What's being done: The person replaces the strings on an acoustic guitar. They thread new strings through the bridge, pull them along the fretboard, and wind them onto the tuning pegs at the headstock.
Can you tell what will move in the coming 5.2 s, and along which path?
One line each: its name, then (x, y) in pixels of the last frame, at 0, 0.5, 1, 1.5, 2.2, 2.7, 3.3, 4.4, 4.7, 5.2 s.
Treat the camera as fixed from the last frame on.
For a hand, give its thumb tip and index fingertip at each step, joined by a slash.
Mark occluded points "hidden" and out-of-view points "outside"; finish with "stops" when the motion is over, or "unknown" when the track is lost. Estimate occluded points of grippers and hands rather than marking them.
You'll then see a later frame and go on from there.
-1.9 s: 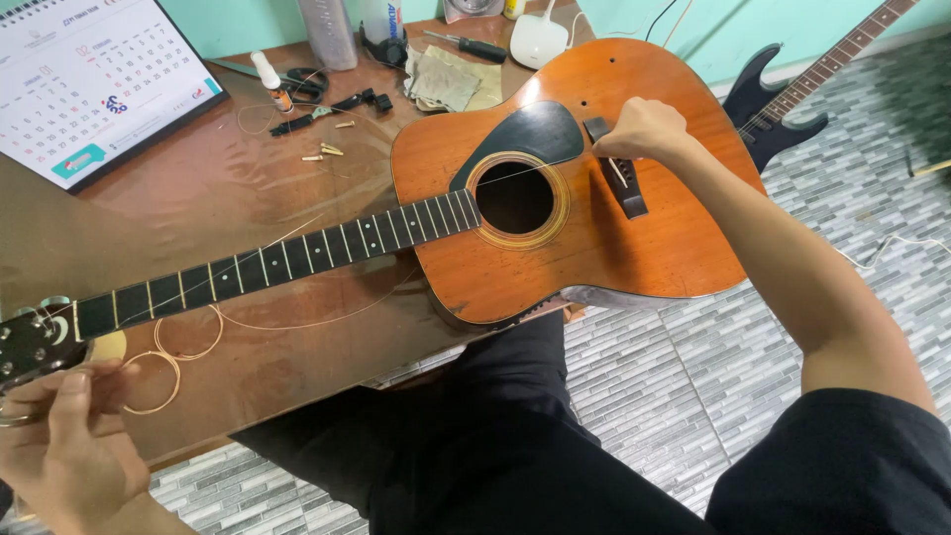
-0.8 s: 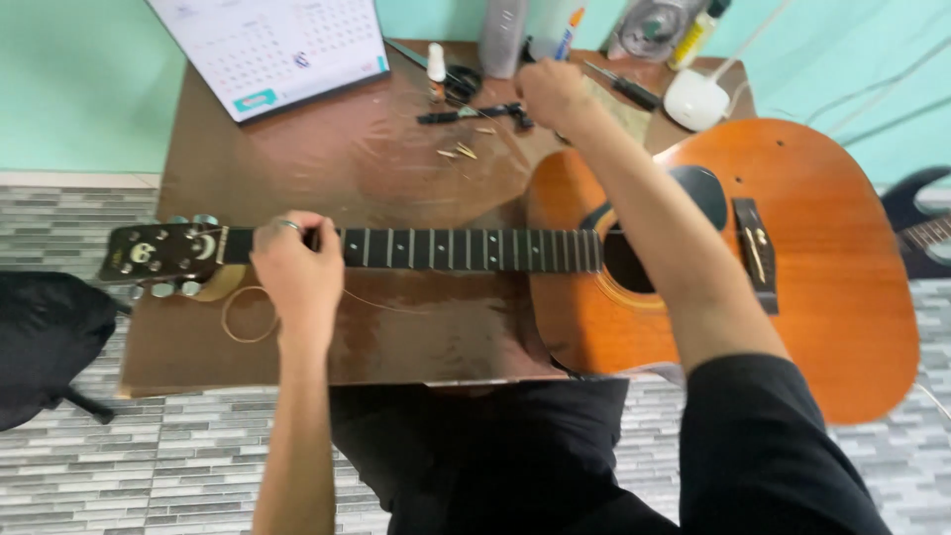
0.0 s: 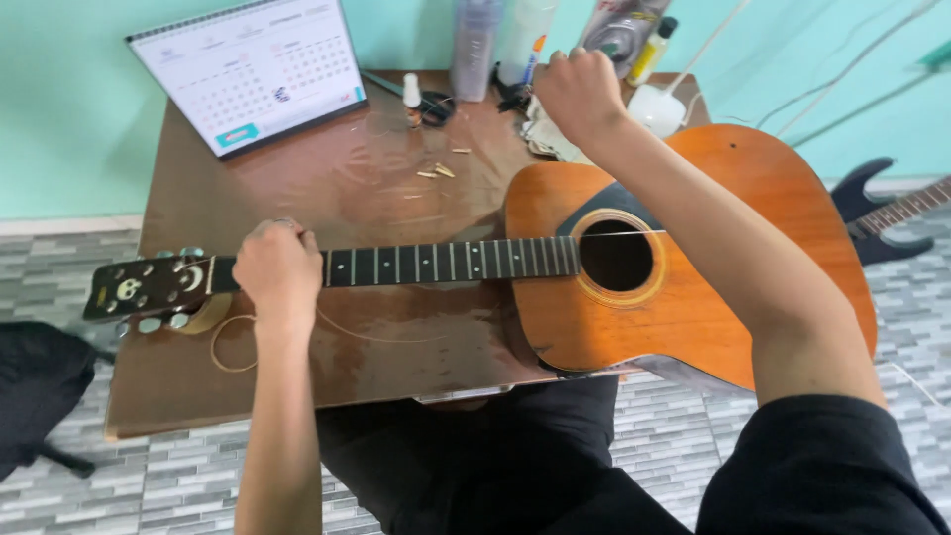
black string winder and cutter tool: (542, 164) (725, 225) (770, 242) (746, 244) (750, 246) (774, 255) (739, 219) (417, 184) (407, 151) (481, 125)
thin steel guitar string: (349, 215) (453, 216) (486, 211) (491, 148) (497, 148) (491, 145) (460, 137) (499, 264) (460, 197) (440, 98)
cream bridge pin: (719, 221) (719, 221) hidden hidden hidden hidden (723, 227) (464, 208) (401, 203) (401, 203)
left hand: (302, 235)/(305, 243) (664, 170)/(680, 162) (741, 215)/(767, 196) (710, 232)/(714, 226) (715, 230)/(715, 231) (715, 228)/(718, 228) (679, 233)/(686, 231) (482, 232)/(484, 236) (462, 209)/(470, 207) (422, 125)/(424, 132)
right hand: (574, 90)/(563, 97) (762, 264)/(760, 248) (786, 261)/(786, 241) (757, 256)/(759, 253) (757, 255)/(756, 249) (760, 260)/(763, 248) (728, 233)/(737, 231) (414, 194)/(417, 196) (422, 161)/(422, 167) (433, 137)/(442, 137)

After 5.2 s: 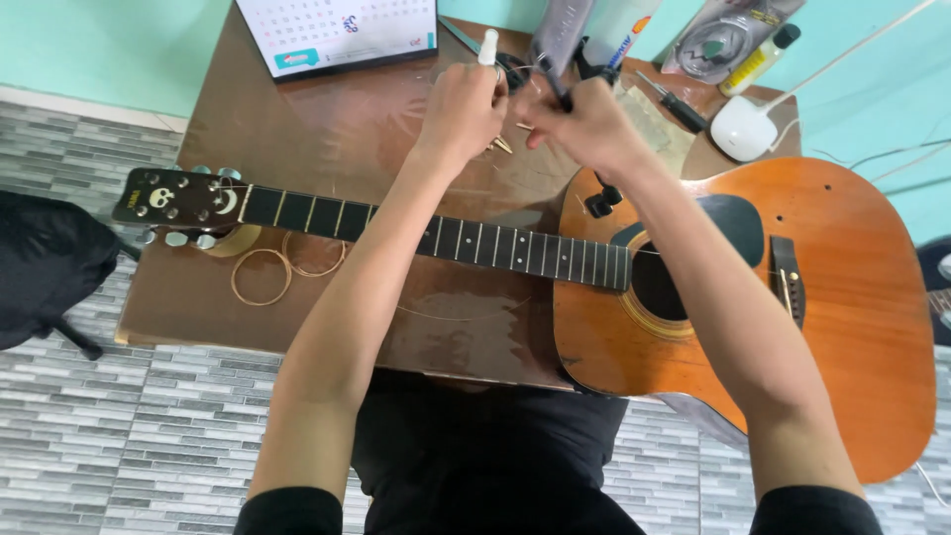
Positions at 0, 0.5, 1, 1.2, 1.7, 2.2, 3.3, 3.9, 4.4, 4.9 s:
black string winder and cutter tool: (568, 110) (559, 105) (677, 128) (662, 196) (663, 215) stops
thin steel guitar string: (523, 68) (501, 77) (488, 89) stops
chrome tuning peg: (229, 174) (229, 174) (229, 174) (229, 174) (229, 174) (229, 174) (238, 167) (254, 167) (265, 168) (264, 167)
left hand: (499, 94)/(499, 102) (417, 145)/(429, 146) (462, 132)/(457, 86) (466, 211)/(466, 183) (506, 294)/(510, 280) (521, 298)/(524, 284) (234, 159)/(228, 164) (230, 156)/(248, 157) (240, 163)/(244, 157) (266, 177)/(239, 147)
right hand: (514, 111)/(521, 113) (529, 88)/(554, 117) (673, 135)/(665, 120) (647, 202)/(644, 172) (645, 217)/(651, 211) (665, 222)/(665, 198) (411, 218)/(419, 213) (412, 256)/(420, 211) stops

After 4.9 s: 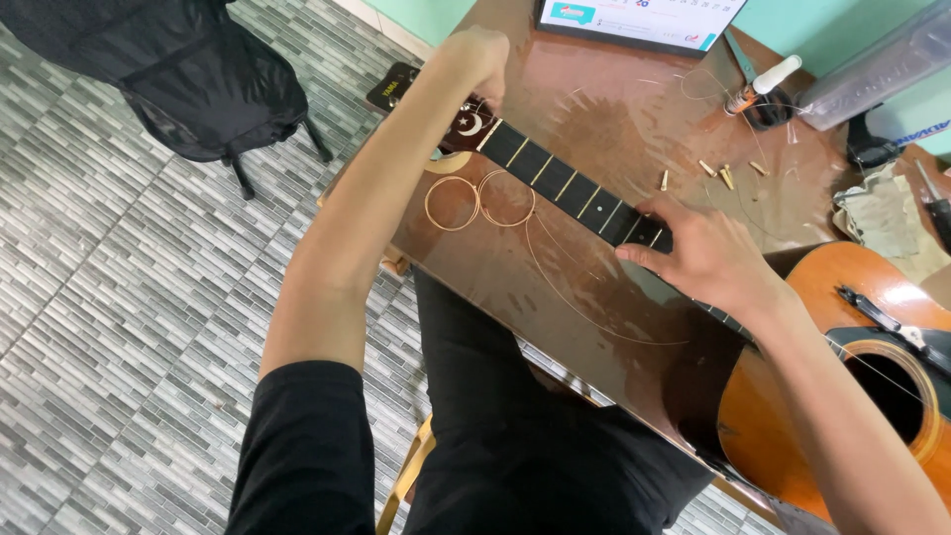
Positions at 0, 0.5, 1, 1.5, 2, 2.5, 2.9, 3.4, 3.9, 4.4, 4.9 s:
left hand: (496, 114)/(483, 75) (491, 109)/(482, 79) (475, 91)/(480, 89) (468, 81)/(484, 103) (467, 86)/(483, 96) (474, 86)/(488, 97) (481, 97)/(472, 90) (467, 81)/(488, 100) (481, 92)/(475, 90) (500, 117)/(478, 94) (495, 102)/(479, 94)

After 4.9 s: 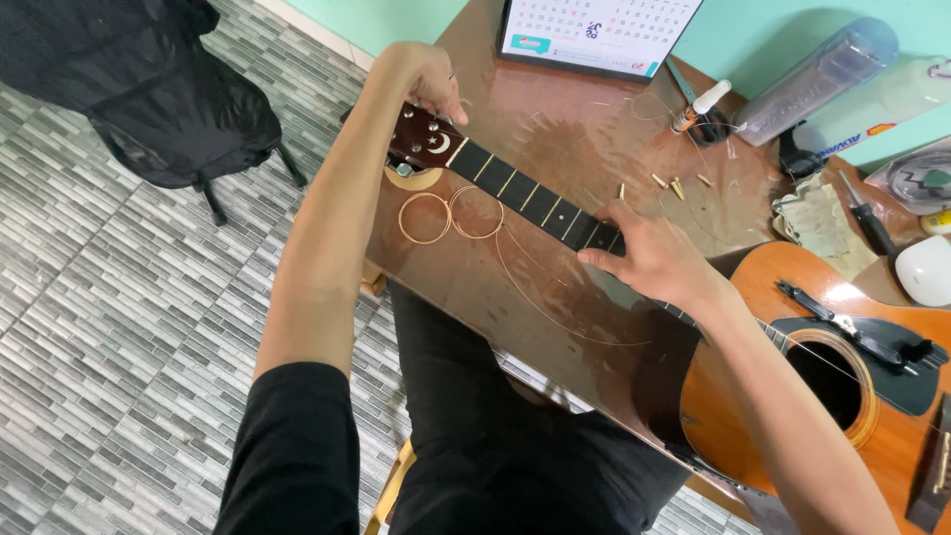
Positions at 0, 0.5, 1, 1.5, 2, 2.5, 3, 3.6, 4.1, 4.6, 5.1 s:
thin steel guitar string: (554, 201) (554, 201) (441, 99) (424, 101) (407, 96) (411, 106) (410, 105) (412, 103) (414, 102) (414, 106) (404, 107)
left hand: (462, 124)/(448, 117) (459, 120)/(441, 104) (406, 122)/(420, 116) (406, 116)/(439, 103) (403, 111)/(394, 120) (422, 109)/(405, 111) (418, 104)/(401, 103) (418, 100)/(394, 106) (414, 99)/(393, 106) (419, 101)/(396, 111) (405, 103)/(394, 96)
right hand: (582, 254)/(600, 217) (568, 239)/(590, 192) (435, 118)/(438, 116) (434, 122)/(427, 121) (451, 131)/(435, 121) (431, 121)/(430, 128) (425, 120)/(442, 129) (427, 120)/(429, 120) (437, 123)/(430, 127) (426, 118)/(452, 140) (444, 126)/(428, 120)

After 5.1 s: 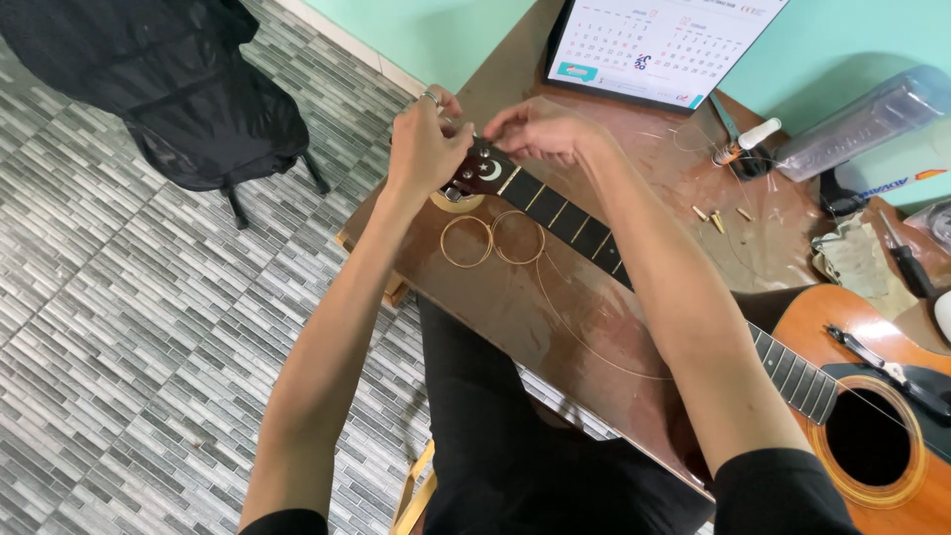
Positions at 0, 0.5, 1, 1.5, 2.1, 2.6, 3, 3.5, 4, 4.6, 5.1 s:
thin steel guitar string: (475, 134) (472, 137) (472, 135) (473, 135) (472, 132) (472, 133) (473, 130) (478, 135) (489, 137) (500, 128) (505, 127)
left hand: (469, 127)/(460, 120) (462, 140)/(466, 137) (460, 133)/(466, 128) (460, 132)/(466, 129) (460, 132)/(464, 129) (460, 129)/(463, 132) (463, 127)/(467, 130) (469, 123)/(473, 127) (486, 122)/(488, 131) (498, 120)/(500, 130) (503, 117)/(503, 128)
right hand: (502, 150)/(485, 143) (497, 146)/(501, 154) (497, 148)/(491, 139) (479, 142)/(486, 154) (487, 140)/(481, 130) (481, 138)/(486, 146) (481, 141)/(479, 137) (486, 145)/(480, 148) (495, 153)/(484, 149) (482, 148)/(477, 136) (482, 147)/(489, 154)

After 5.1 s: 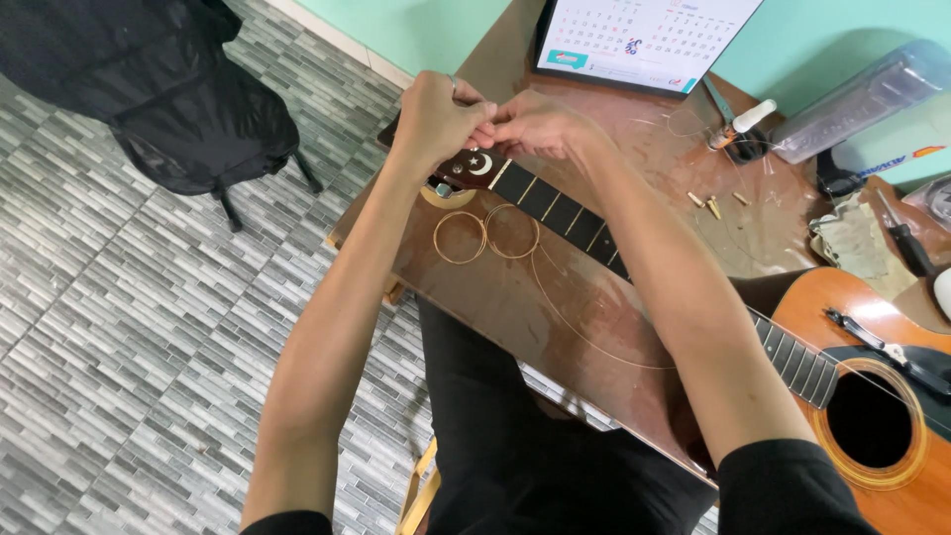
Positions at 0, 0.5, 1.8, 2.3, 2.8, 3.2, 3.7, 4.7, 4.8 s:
thin steel guitar string: (495, 117) (485, 111) (496, 109) (499, 114) (495, 113) (496, 108) (490, 98) (494, 111) (494, 110)
left hand: (492, 107)/(493, 119) (472, 109)/(483, 109) (482, 117)/(492, 109) (484, 109)/(487, 104) (479, 102)/(471, 100) (484, 108)/(489, 113) (480, 104)/(488, 110) (471, 101)/(471, 111) (474, 100)/(473, 110)
right hand: (473, 139)/(480, 146) (489, 141)/(491, 104) (516, 113)/(503, 108) (513, 108)/(509, 90) (513, 104)/(503, 102) (512, 97)/(498, 97) (503, 97)/(492, 94) (511, 125)/(502, 127) (508, 125)/(498, 130)

